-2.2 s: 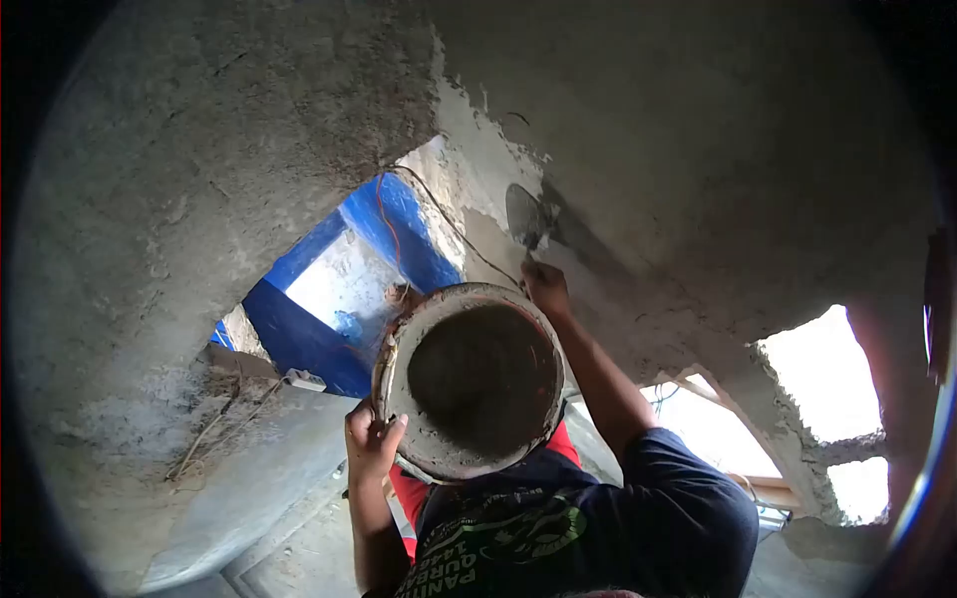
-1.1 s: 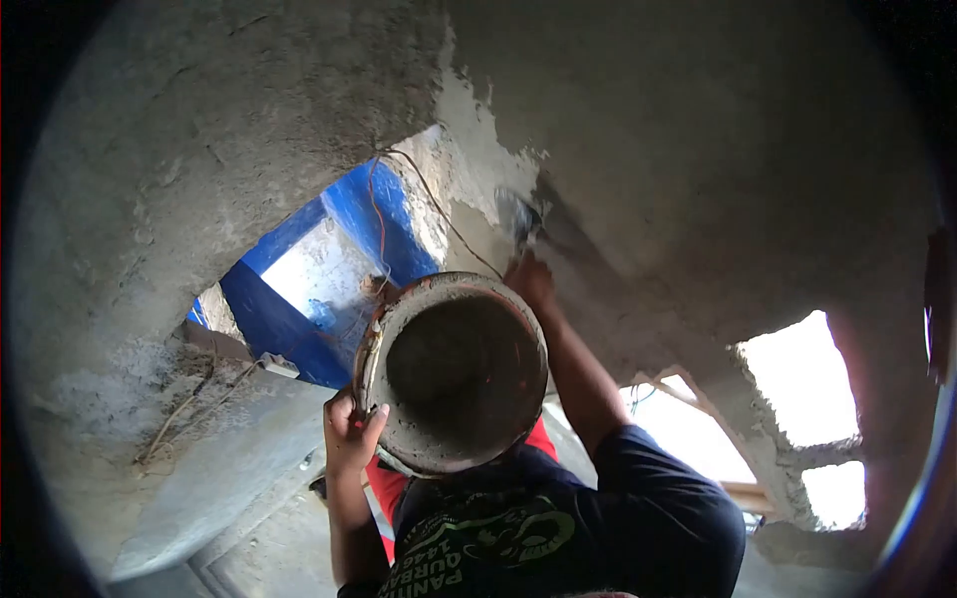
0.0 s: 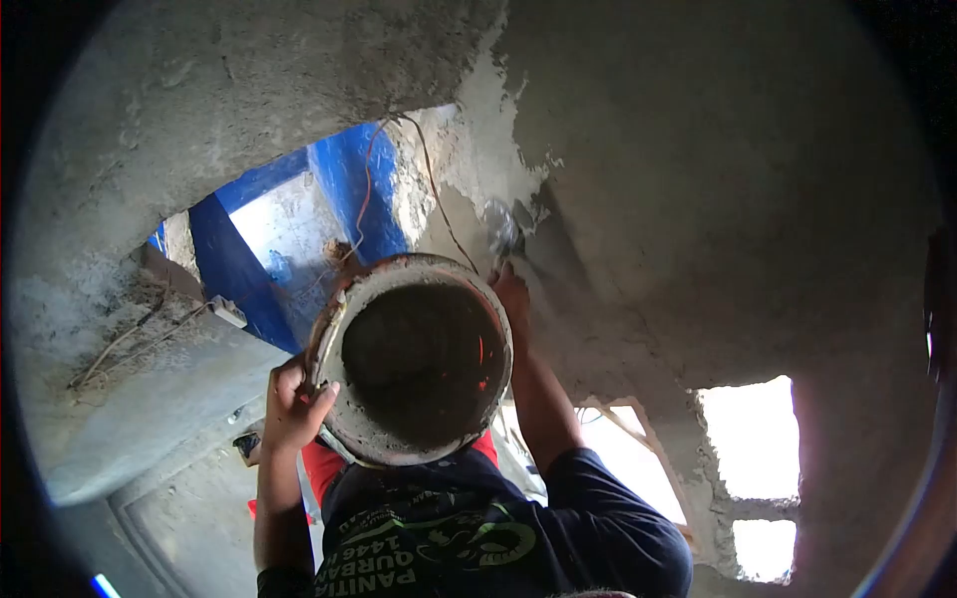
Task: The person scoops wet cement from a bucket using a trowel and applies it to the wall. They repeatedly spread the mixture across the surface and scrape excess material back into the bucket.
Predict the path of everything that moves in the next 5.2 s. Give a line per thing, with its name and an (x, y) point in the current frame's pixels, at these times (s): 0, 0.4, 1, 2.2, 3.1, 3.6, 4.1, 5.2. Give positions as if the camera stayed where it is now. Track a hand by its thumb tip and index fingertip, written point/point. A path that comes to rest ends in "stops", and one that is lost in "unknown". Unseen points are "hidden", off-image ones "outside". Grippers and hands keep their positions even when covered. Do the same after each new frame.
cement-coated orange bucket: (413, 359) (414, 359) (419, 362) (414, 364) (408, 361) (432, 342) (445, 336) (445, 337)
pointed metal trowel: (502, 238) (551, 146) (549, 216) (565, 233) (521, 326) (558, 329) (524, 352) (543, 373)
left hand: (331, 390)/(326, 380) (337, 384)/(334, 361) (339, 392)/(333, 383) (335, 395)/(334, 376) (330, 390)/(328, 371) (355, 352)/(353, 332) (375, 338)/(373, 326) (381, 331)/(374, 321)
right hand: (494, 273)/(512, 262) (545, 205)/(557, 204) (542, 268)/(556, 256) (547, 284)/(565, 271) (537, 359)/(520, 362) (573, 368)/(553, 365) (576, 375)/(566, 360) (568, 414)/(551, 431)

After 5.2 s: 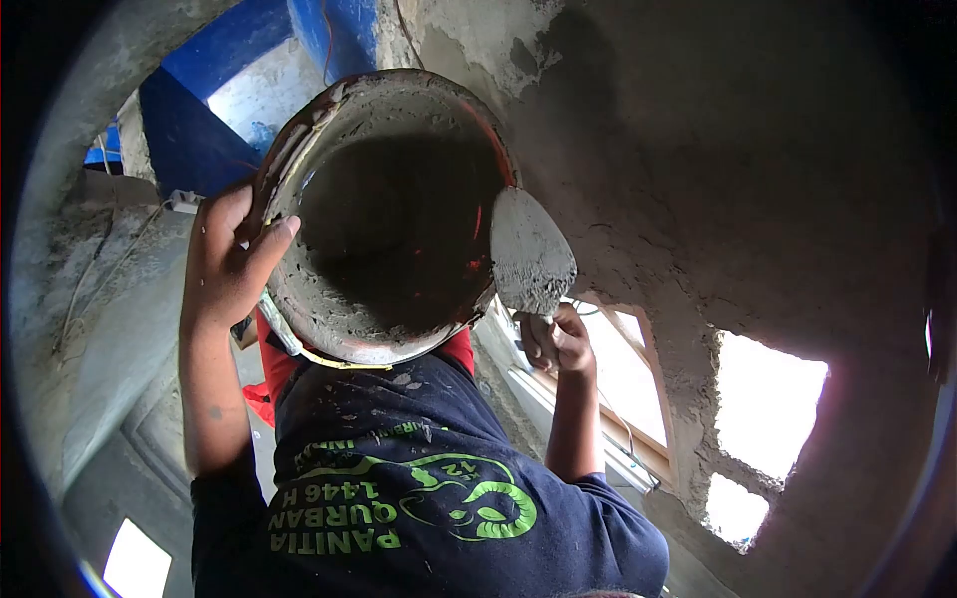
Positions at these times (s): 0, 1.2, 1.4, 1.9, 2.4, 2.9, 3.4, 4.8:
cement-coated orange bucket: (386, 218) (411, 240) (408, 246) (382, 234) (372, 231) (373, 234) (371, 238) (359, 238)
pointed metal trowel: (534, 266) (568, 256) (530, 316) (556, 231) (571, 47) (568, 75) (550, 27) (566, 81)
left hand: (288, 220)/(285, 204) (339, 236)/(349, 180) (344, 241)/(356, 198) (301, 244)/(290, 221) (270, 259)/(261, 253) (275, 260)/(263, 244) (275, 268)/(262, 247) (276, 274)/(253, 251)
right hand: (560, 328)/(536, 343) (649, 284)/(637, 258) (602, 331)/(595, 308) (601, 312)/(584, 302) (545, 132)/(548, 137) (547, 151)/(541, 152) (534, 97)/(542, 95) (564, 148)/(578, 136)

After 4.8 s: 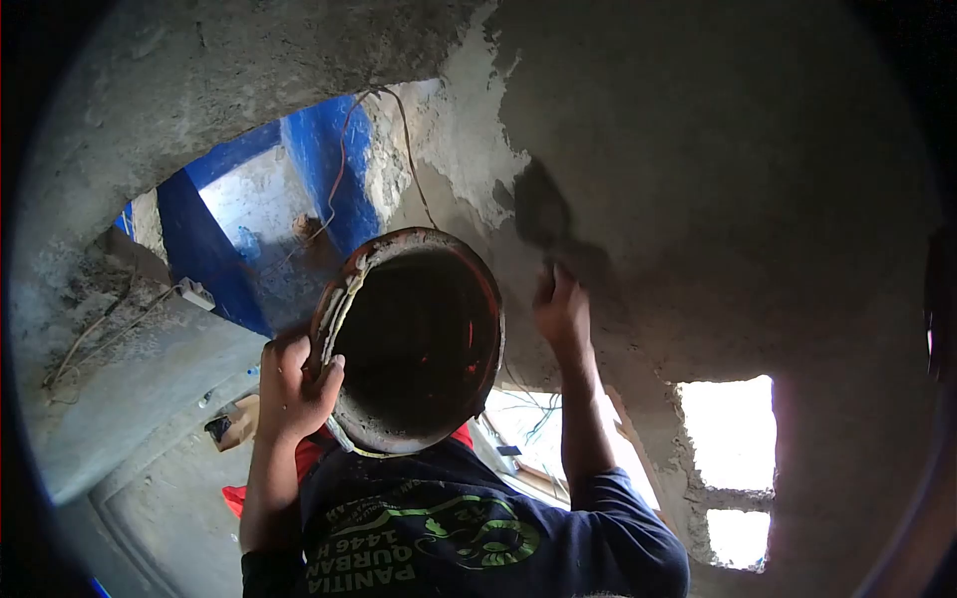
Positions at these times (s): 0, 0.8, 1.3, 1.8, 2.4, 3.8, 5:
cement-coated orange bucket: (408, 341) (401, 335) (457, 349) (464, 349) (400, 338) (404, 342) (459, 346)
pointed metal trowel: (541, 220) (529, 331) (528, 357) (494, 419) (530, 232) (534, 254) (426, 369)
left hand: (337, 365)/(321, 344) (325, 338)/(323, 324) (420, 357)/(410, 335) (440, 371)/(436, 332) (323, 359)/(316, 353) (333, 363)/(321, 321) (412, 361)/(414, 322)
right hand: (543, 271)/(551, 260) (572, 370)/(560, 370) (593, 384)/(581, 377) (554, 395)/(554, 414) (540, 312)/(551, 278) (545, 324)/(550, 316) (480, 365)/(490, 377)

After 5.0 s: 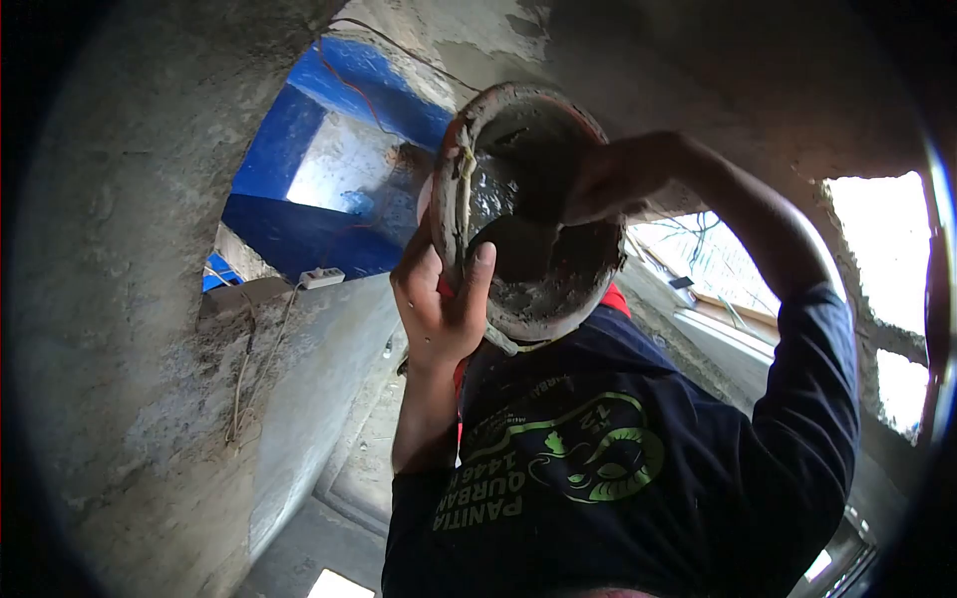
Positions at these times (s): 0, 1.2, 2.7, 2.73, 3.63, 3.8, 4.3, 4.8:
cement-coated orange bucket: (526, 212) (487, 213) (450, 225) (450, 229) (427, 238) (441, 230) (426, 239) (432, 251)
pointed metal trowel: (522, 245) (559, 146) outside outside outside outside outside outside
left hand: (480, 253)/(463, 211) (423, 257)/(397, 219) (402, 299)/(385, 267) (403, 301)/(382, 265) (395, 290)/(370, 275) (410, 288)/(385, 269) (393, 294)/(371, 268) (403, 306)/(372, 279)
right hand: (577, 218)/(600, 225) (655, 199)/(631, 158) outside (398, 0)/(412, 0) outside outside outside outside

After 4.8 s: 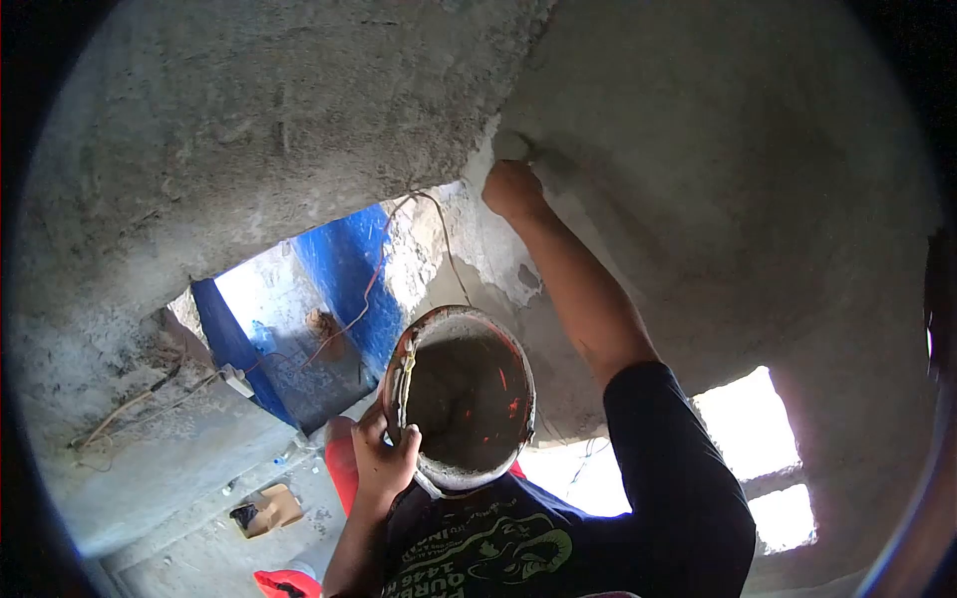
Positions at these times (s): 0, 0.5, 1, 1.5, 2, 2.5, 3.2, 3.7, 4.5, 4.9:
cement-coated orange bucket: (461, 398) (461, 401) (474, 397) (496, 404) (503, 405) (497, 404) (494, 398) (447, 412) (501, 383) (484, 393)
pointed metal trowel: (511, 151) (503, 209) (511, 236) (523, 218) (539, 212) (519, 179) (537, 287) (525, 218) (551, 387) (560, 376)
left hand: (415, 430)/(398, 400) (416, 428)/(409, 409) (424, 424)/(416, 393) (445, 434)/(441, 409) (451, 437)/(445, 417) (445, 437)/(439, 413) (445, 424)/(436, 404) (403, 458)/(389, 436) (457, 406)/(437, 361) (437, 407)/(428, 360)
right hand: (493, 185)/(498, 180) (500, 241)/(508, 229) (510, 262)/(516, 247) (518, 254)/(521, 249) (540, 239)/(541, 237) (511, 214)/(511, 214) (543, 337)/(548, 322) (505, 265)/(519, 251) (564, 417)/(556, 423) (594, 417)/(586, 399)

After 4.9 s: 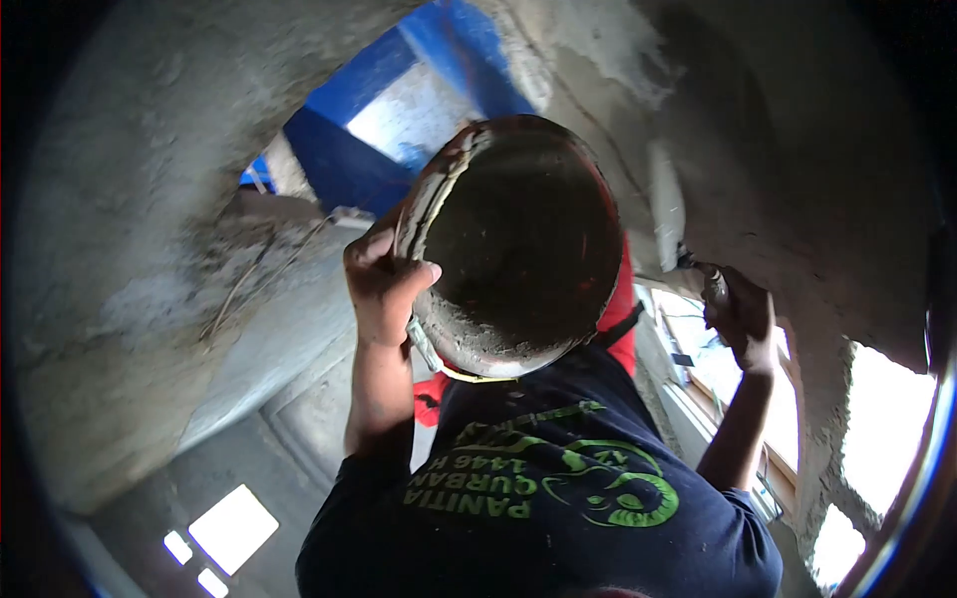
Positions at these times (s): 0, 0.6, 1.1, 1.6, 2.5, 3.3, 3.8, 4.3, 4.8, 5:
cement-coated orange bucket: (511, 247) (429, 277) (427, 269) (416, 261) (428, 270) (424, 273) (423, 275) (413, 279) (422, 273) (410, 280)
pointed metal trowel: (671, 224) (437, 272) (432, 273) (469, 239) outside outside outside outside outside outside
left hand: (425, 271)/(422, 202) (381, 303)/(382, 267) (385, 281)/(393, 251) (376, 251)/(376, 249) (374, 276)/(375, 255) (375, 273)/(376, 257) (381, 271)/(379, 267) (373, 277)/(366, 248) (381, 271)/(377, 269) (369, 273)/(364, 277)
right hand: (707, 308)/(706, 272) (488, 280)/(487, 282) (471, 274)/(471, 266) (539, 259)/(517, 250) outside outside outside outside outside outside

